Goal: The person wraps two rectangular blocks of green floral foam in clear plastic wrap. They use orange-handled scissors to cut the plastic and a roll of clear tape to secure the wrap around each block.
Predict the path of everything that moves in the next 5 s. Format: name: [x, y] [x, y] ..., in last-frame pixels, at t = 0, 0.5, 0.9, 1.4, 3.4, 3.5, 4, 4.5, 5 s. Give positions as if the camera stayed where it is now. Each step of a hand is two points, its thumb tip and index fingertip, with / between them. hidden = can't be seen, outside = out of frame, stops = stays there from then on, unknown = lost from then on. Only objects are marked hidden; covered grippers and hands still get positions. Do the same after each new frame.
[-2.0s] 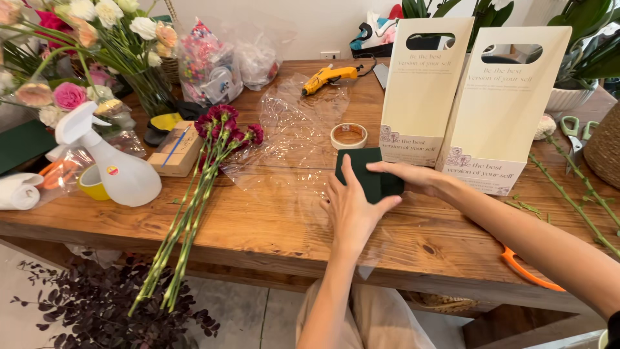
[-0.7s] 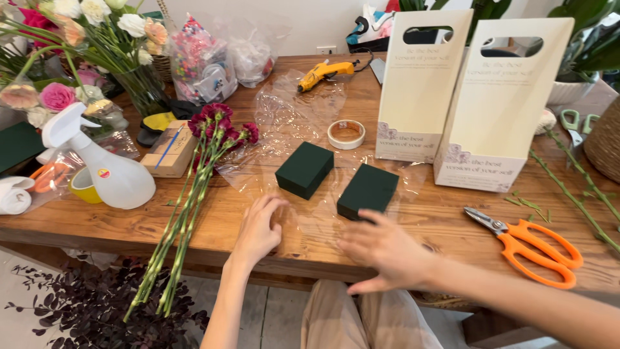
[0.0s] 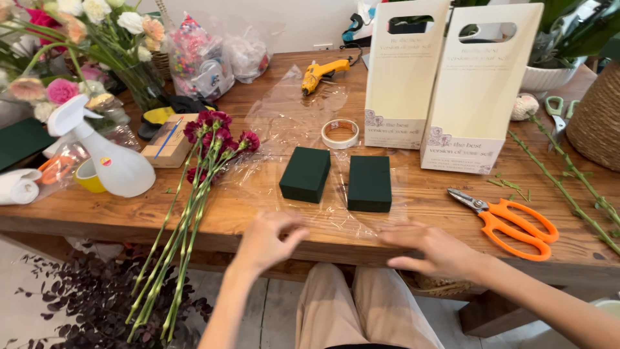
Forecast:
bunch of dark red carnations: [197, 189] [190, 186] [183, 119] [191, 157] hidden hidden [192, 149] stops
orange-handled scissors: [498, 217] [498, 217] [498, 217] [498, 217] [498, 217] [498, 217] [498, 217] [491, 216] [386, 265]
left hand: [309, 232]/[307, 227] [200, 191]/[186, 177] [190, 127]/[186, 116] [200, 168]/[206, 165] [586, 228]/[571, 226] [578, 225]/[564, 222] [362, 147]/[365, 144] [312, 203]/[316, 198] [318, 216]/[320, 215]
right hand: [389, 262]/[376, 241] [409, 199]/[396, 199] [429, 194]/[418, 197] [397, 142]/[382, 141] [398, 179]/[411, 175] [368, 185]/[368, 182] [425, 187]/[431, 193] [508, 243]/[493, 201] [385, 286]/[368, 268]

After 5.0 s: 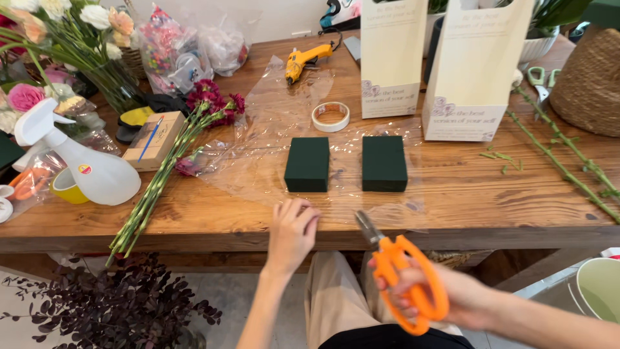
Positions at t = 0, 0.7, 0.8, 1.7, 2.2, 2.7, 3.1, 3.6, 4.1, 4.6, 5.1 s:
clear plastic wrap sheet: [295, 174] [293, 179] [293, 180] [293, 182] [294, 186] [292, 185] [290, 184] [285, 184] stops
orange-handled scissors: [395, 264] [340, 266] [340, 261] [335, 256] [335, 257] [339, 241] [341, 222] [341, 210] [338, 213] [344, 193] [346, 176]
left hand: [316, 216]/[318, 214] [322, 208]/[326, 211] [322, 209]/[326, 212] [322, 211]/[325, 214] [326, 215]/[330, 218] [325, 222]/[325, 227] [330, 216]/[332, 216] [328, 210]/[329, 211] stops
right hand: [396, 285]/[375, 267] [336, 239]/[329, 277] [336, 235]/[330, 271] [332, 226]/[327, 266] [331, 227]/[326, 262] [334, 215]/[331, 244] [341, 199]/[339, 228] [343, 183]/[335, 216] [348, 187]/[339, 221] [348, 166]/[349, 199] [347, 150]/[349, 183]

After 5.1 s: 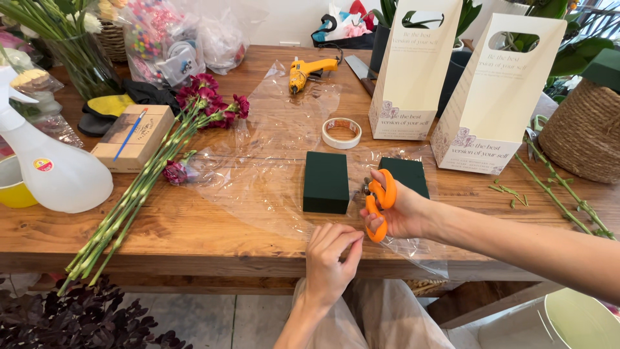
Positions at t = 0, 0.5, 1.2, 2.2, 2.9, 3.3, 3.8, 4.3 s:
clear plastic wrap sheet: [310, 201] [306, 198] [306, 197] [301, 190] [282, 183] [282, 182] [279, 168] [279, 168]
orange-handled scissors: [376, 199] [372, 178] [367, 166] [405, 102] [394, 100] [345, 129] [360, 107] [357, 124]
roll of clear tape: [341, 133] [341, 133] [341, 133] [341, 133] [341, 133] [337, 131] [349, 112] [350, 113]
left hand: [360, 235]/[362, 237] [358, 233]/[361, 236] [357, 233]/[361, 237] [361, 243]/[361, 238] [291, 144]/[286, 134] [284, 148]/[278, 136] [281, 135]/[289, 120] [305, 126]/[305, 122]
right hand: [371, 170]/[369, 206] [364, 150]/[370, 179] [358, 148]/[365, 166] [407, 76]/[396, 110] [380, 117]/[380, 116] [351, 142]/[343, 123] [352, 122]/[350, 110] [347, 138]/[355, 128]

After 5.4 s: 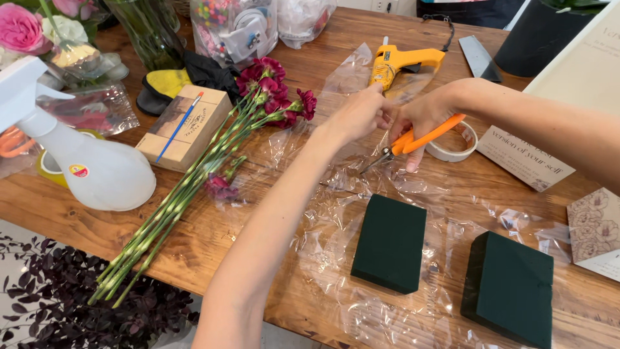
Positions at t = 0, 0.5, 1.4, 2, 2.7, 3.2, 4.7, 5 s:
clear plastic wrap sheet: [334, 208] [334, 208] [330, 209] [324, 211] [316, 221] [320, 223] [314, 211] [315, 212]
orange-handled scissors: [407, 143] [400, 142] [392, 152] [384, 149] [370, 164] [369, 169] [367, 160] [368, 159]
left hand: [387, 129]/[384, 129] [379, 137]/[384, 97] [366, 161]/[369, 162] [359, 153]/[361, 156] [332, 196]/[338, 190] [339, 197]/[344, 192] [343, 175]/[340, 174] [342, 176]/[339, 175]
right hand: [408, 171]/[396, 153] [413, 174]/[390, 152] [406, 183]/[381, 158] [400, 179]/[374, 158] [390, 190]/[361, 171] [388, 202]/[368, 173] [384, 163]/[355, 159] [386, 180]/[356, 157]

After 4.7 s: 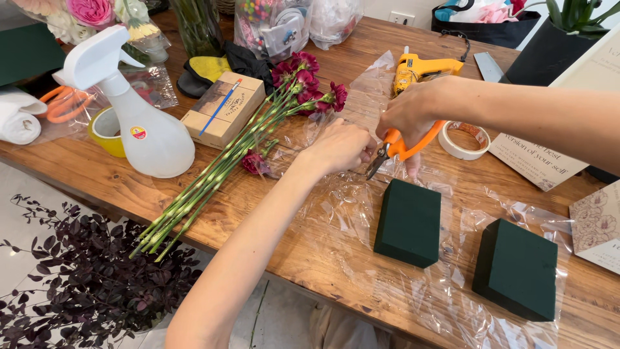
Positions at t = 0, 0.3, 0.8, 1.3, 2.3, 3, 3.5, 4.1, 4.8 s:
clear plastic wrap sheet: [344, 189] [345, 190] [345, 190] [344, 193] [338, 197] [337, 200] [335, 201] [329, 197] [317, 194]
orange-handled scissors: [396, 145] [395, 147] [407, 135] [409, 149] [382, 160] [384, 168] [379, 171] [371, 175] [350, 204]
left hand: [369, 162]/[366, 161] [367, 163]/[364, 162] [358, 159]/[357, 158] [359, 173]/[355, 175] [363, 165]/[356, 164] [345, 173]/[354, 172] [347, 201]/[342, 201] [341, 203]/[336, 203] [332, 196]/[328, 197]
right hand: [414, 148]/[384, 145] [412, 166]/[382, 146] [418, 172]/[394, 131] [423, 186]/[392, 146] [398, 189]/[377, 162] [403, 196]/[388, 179] [396, 204]/[381, 178] [386, 208]/[374, 187] [364, 237]/[349, 216]

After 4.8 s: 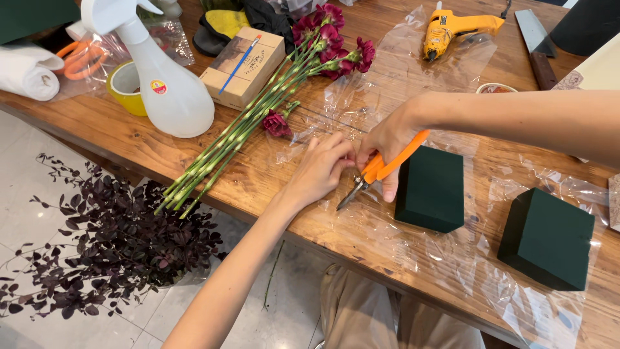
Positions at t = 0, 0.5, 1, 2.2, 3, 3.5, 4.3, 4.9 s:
clear plastic wrap sheet: [339, 160] [340, 147] [335, 125] [405, 63] [407, 60] [393, 43] [397, 37] [386, 9]
orange-handled scissors: [376, 170] [357, 213] [540, 45] [442, 94] [403, 113] stops
yellow hot glue gun: [452, 29] [452, 29] [452, 29] [452, 29] [452, 29] [442, 41] [455, 24] outside
left hand: [356, 162]/[350, 163] [349, 161]/[347, 160] [296, 172]/[278, 171] [410, 89]/[415, 84] [411, 87]/[413, 76] [388, 87]/[402, 58] [378, 67]/[395, 40] [325, 53]/[299, 78]
right hand: [390, 203]/[373, 182] [379, 222]/[347, 216] [513, 62]/[515, 60] [440, 101]/[451, 84] [438, 83]/[461, 82] [460, 45]/[462, 23] [475, 37]/[471, 41] [370, 78]/[365, 86]

